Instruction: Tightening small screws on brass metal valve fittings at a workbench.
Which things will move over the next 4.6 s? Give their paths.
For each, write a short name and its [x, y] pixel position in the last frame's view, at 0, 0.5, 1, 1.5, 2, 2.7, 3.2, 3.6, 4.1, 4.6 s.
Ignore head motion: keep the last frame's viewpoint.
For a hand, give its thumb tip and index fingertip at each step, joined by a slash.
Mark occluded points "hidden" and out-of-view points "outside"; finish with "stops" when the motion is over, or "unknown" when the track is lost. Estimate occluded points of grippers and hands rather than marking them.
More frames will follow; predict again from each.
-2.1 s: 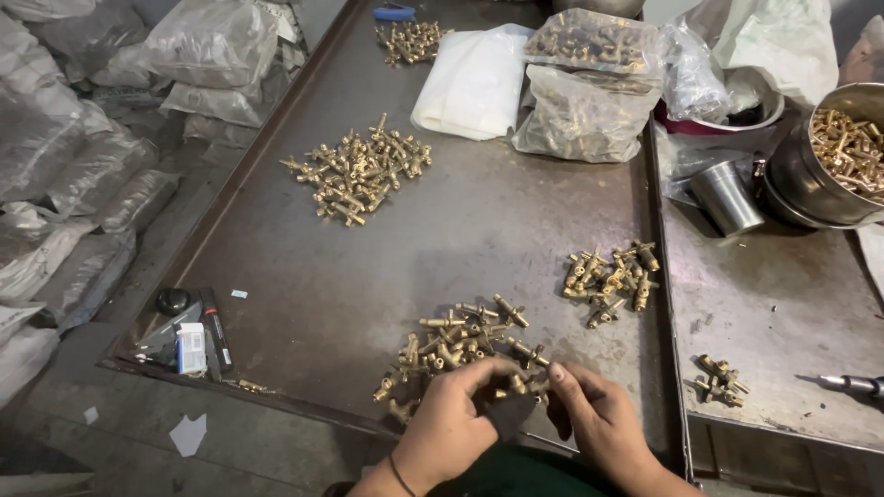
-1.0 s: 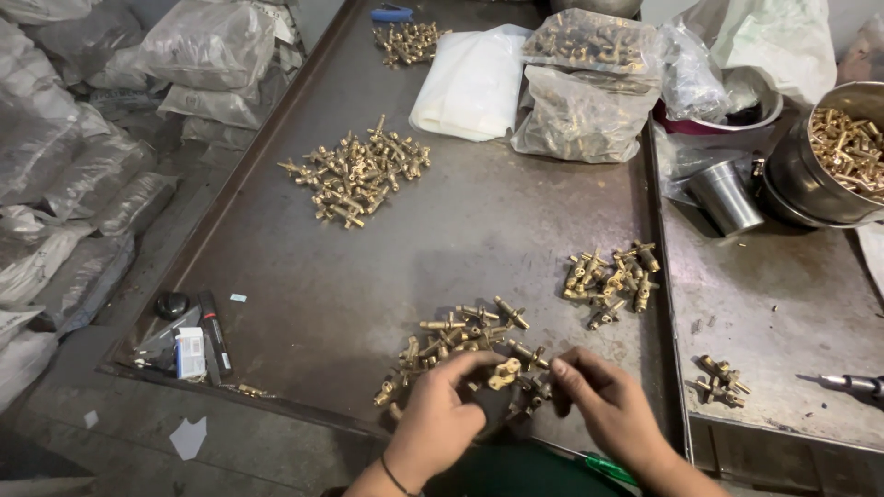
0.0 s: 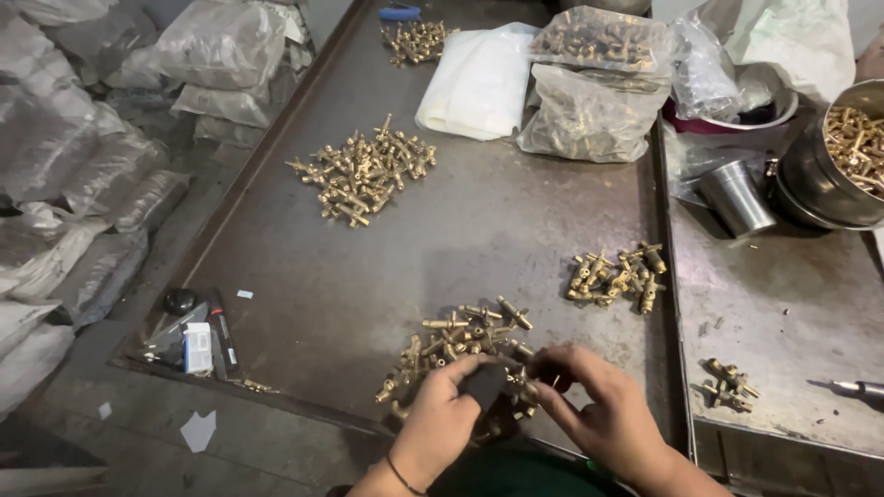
dark sandpaper piece: [485, 391] [495, 401] [487, 401] [480, 390] [513, 411] [502, 414] [491, 399] [496, 415] [508, 429] [486, 414]
brass valve fitting: hidden hidden hidden [629, 278] [527, 376] [524, 387] [522, 397] [522, 385] [536, 399] [510, 380]
left hand: [494, 381]/[510, 366] [500, 401]/[524, 372] [492, 399]/[505, 362] [479, 398]/[494, 366] [502, 417]/[512, 351] [515, 403]/[523, 387] [500, 389]/[516, 402] [512, 404]/[525, 380] [521, 428]/[528, 392] [500, 401]/[512, 369]
right hand: [532, 394]/[535, 357] [545, 372]/[552, 400] [546, 364]/[545, 391] [616, 297]/[629, 279] [563, 359]/[558, 367] [558, 389]/[547, 410] [539, 414]/[538, 401] [547, 395]/[550, 416] [559, 394]/[552, 417] [585, 368]/[566, 399]

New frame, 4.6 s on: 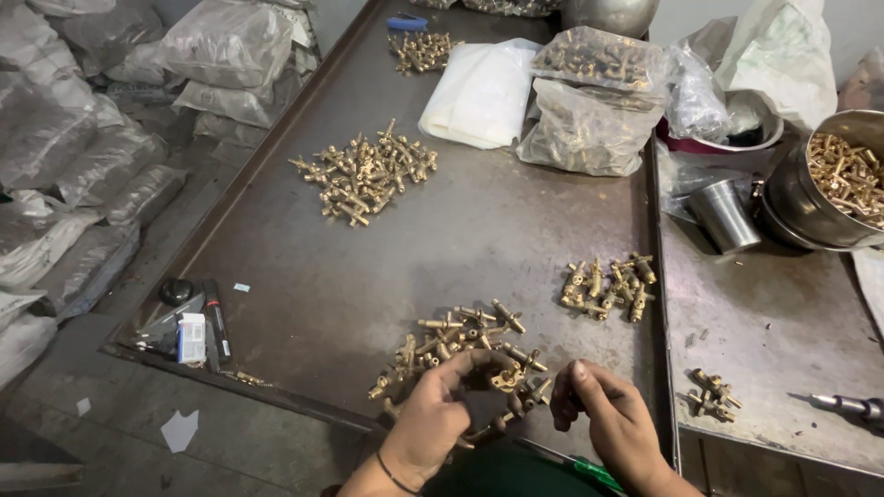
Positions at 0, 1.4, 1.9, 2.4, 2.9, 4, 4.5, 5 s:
dark sandpaper piece: [483, 409] [465, 375] [481, 391] [490, 408] [493, 393] [493, 393] [497, 404] [490, 403]
brass valve fitting: hidden [607, 338] [522, 360] [511, 380] [525, 387] [525, 380] [520, 377] [515, 378]
left hand: [497, 397]/[510, 366] [466, 373]/[474, 347] [480, 392]/[487, 364] [477, 412]/[500, 355] [508, 387]/[509, 404] [508, 387]/[514, 386] [507, 393]/[516, 371] [498, 399]/[510, 351]
right hand: [581, 369]/[560, 400] [602, 341]/[614, 328] [544, 363]/[542, 344] [542, 369]/[530, 389] [550, 379]/[546, 399] [539, 378]/[549, 408] [548, 368]/[532, 387] [556, 370]/[543, 401]

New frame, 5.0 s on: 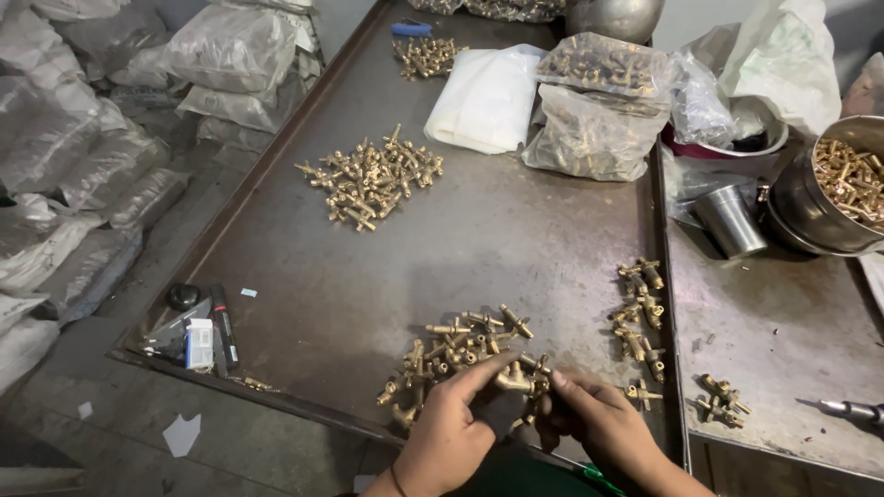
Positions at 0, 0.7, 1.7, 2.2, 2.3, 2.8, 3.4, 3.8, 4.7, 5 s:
dark sandpaper piece: [499, 409] [497, 396] [491, 395] [496, 395] [509, 412] [491, 393] [501, 396] [499, 394] [433, 370] [463, 381]
brass valve fitting: [522, 382] [532, 403] [497, 369] hidden hidden hidden hidden hidden hidden hidden
brass valve fitting: [642, 395] [642, 395] [642, 395] [612, 391] [561, 388] [525, 392] [535, 401] [534, 398] [463, 389] hidden
brass valve fitting: hidden hidden hidden hidden hidden hidden hidden [633, 342] [624, 338] [613, 349]
left hand: [507, 404]/[518, 355] [510, 390]/[510, 412] [483, 402]/[496, 353] [500, 401]/[513, 371] [508, 411]/[520, 374] [502, 381]/[517, 371] [516, 389]/[525, 408] [508, 388]/[524, 404] [445, 356]/[473, 366] [462, 374]/[484, 379]
right hand: [563, 374]/[549, 405] [552, 408]/[551, 398] [565, 378]/[549, 387] [619, 404]/[616, 378] [587, 405]/[581, 374] [542, 405]/[542, 397] [559, 394]/[556, 411] [554, 404]/[553, 398] [601, 341]/[619, 337] [608, 362]/[621, 338]

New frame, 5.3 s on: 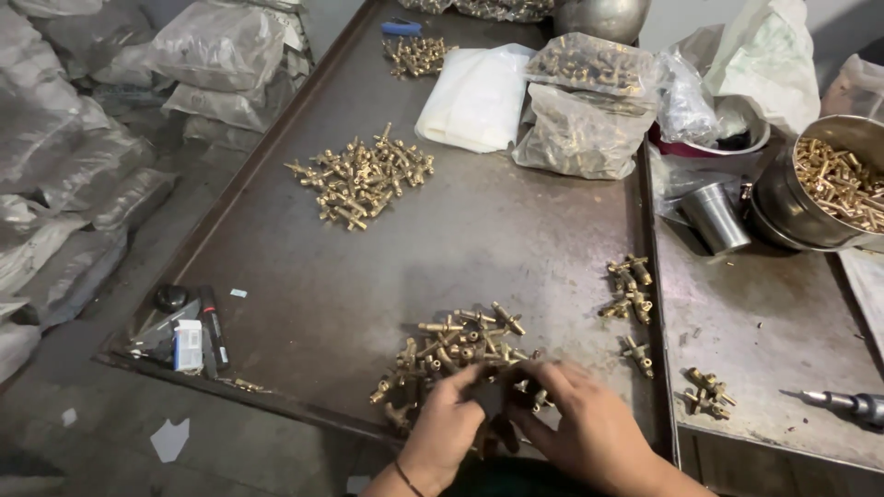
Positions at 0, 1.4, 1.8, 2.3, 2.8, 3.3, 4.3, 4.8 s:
dark sandpaper piece: [486, 395] [492, 383] [492, 396] [460, 372] [493, 405] [488, 417] [504, 404] [453, 375]
brass valve fitting: [638, 356] [638, 356] [638, 356] [636, 354] [512, 374] [503, 390] [529, 381] [485, 370]
left hand: [492, 394]/[507, 375] [501, 376]/[520, 384] [501, 385]/[512, 369] [465, 367]/[477, 365] [507, 399]/[514, 365] [501, 406]/[504, 385] [513, 398]/[516, 383] [459, 364]/[477, 349]
right hand: [520, 412]/[522, 363] [542, 381]/[549, 385] [554, 366]/[552, 396] [620, 355]/[640, 353] [548, 377]/[538, 363] [530, 393]/[520, 392] [555, 371]/[545, 400] [628, 331]/[621, 303]

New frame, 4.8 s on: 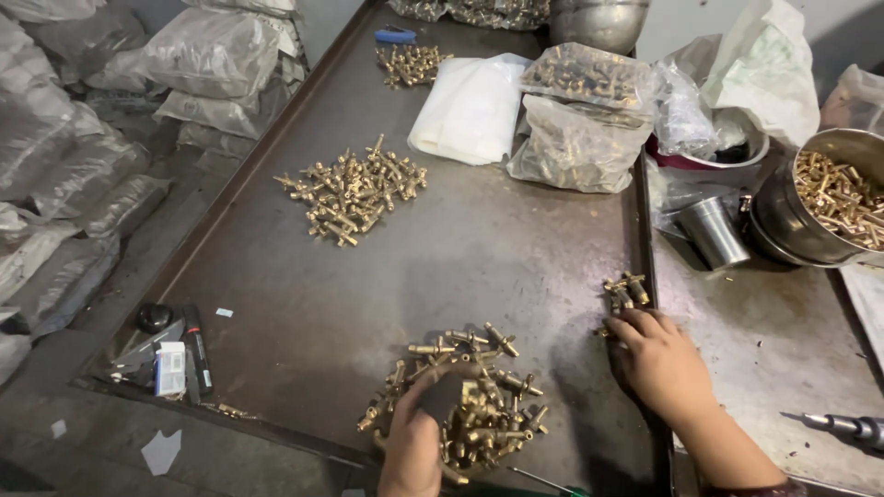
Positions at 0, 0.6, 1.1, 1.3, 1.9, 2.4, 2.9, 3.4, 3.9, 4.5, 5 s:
dark sandpaper piece: [441, 395] [477, 418] [479, 440] [478, 432] [482, 430] [484, 431] [406, 388] [468, 409] [473, 403] [482, 409] [481, 419]
brass valve fitting: [612, 331] [511, 397] [502, 411] [511, 418] [510, 405] [512, 400] [426, 421] hidden hidden hidden hidden
brass valve fitting: hidden hidden hidden hidden hidden [608, 298] [602, 286] [540, 355] [499, 382] [517, 399] [506, 396]
left hand: [447, 384]/[465, 368] [487, 410]/[500, 394] [482, 435]/[489, 397] [489, 424]/[496, 413] [496, 421]/[506, 410] [498, 422]/[504, 401] [414, 373]/[432, 403] [474, 404]/[481, 389] [473, 415]/[490, 379] [489, 407]/[498, 411] [491, 411]/[504, 398]
right hand: [619, 347]/[613, 319] [522, 405]/[512, 390] [530, 403]/[516, 419] [531, 408]/[533, 419] [535, 400]/[532, 418] [533, 397]/[518, 415] [593, 285]/[609, 270] [540, 349]/[549, 335] [519, 384]/[514, 386] [536, 388]/[541, 413] [529, 389]/[531, 416]

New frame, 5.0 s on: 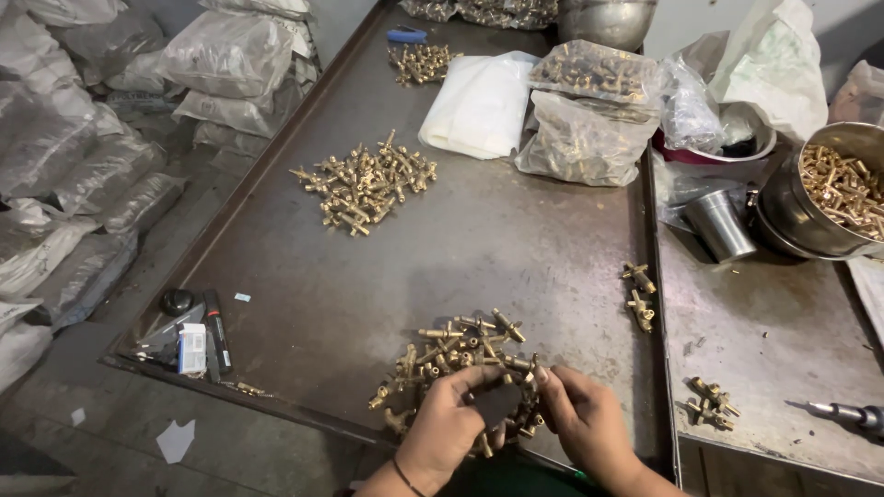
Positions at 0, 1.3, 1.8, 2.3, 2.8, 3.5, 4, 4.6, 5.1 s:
dark sandpaper piece: [496, 403] [482, 399] [482, 389] [482, 399] [484, 394] [494, 412] [502, 423] [506, 421] [505, 405]
brass valve fitting: [641, 311] [612, 341] [513, 392] [516, 384] [515, 404] [521, 391] [512, 394] [519, 392] [535, 392]
left hand: [505, 395]/[518, 384] [489, 397]/[501, 389] [486, 394]/[505, 381] [491, 395]/[496, 367] [490, 387]/[504, 406] [503, 405]/[506, 394] [511, 414]/[509, 391] [517, 411]/[513, 370] [517, 399]/[515, 401]
right hand: [542, 376]/[544, 403] [599, 353]/[612, 342] [526, 402]/[525, 392] [524, 396]/[508, 416] [532, 403]/[531, 404] [542, 378]/[534, 411] [548, 376]/[546, 412] [554, 375]/[562, 417] [556, 385]/[540, 413]

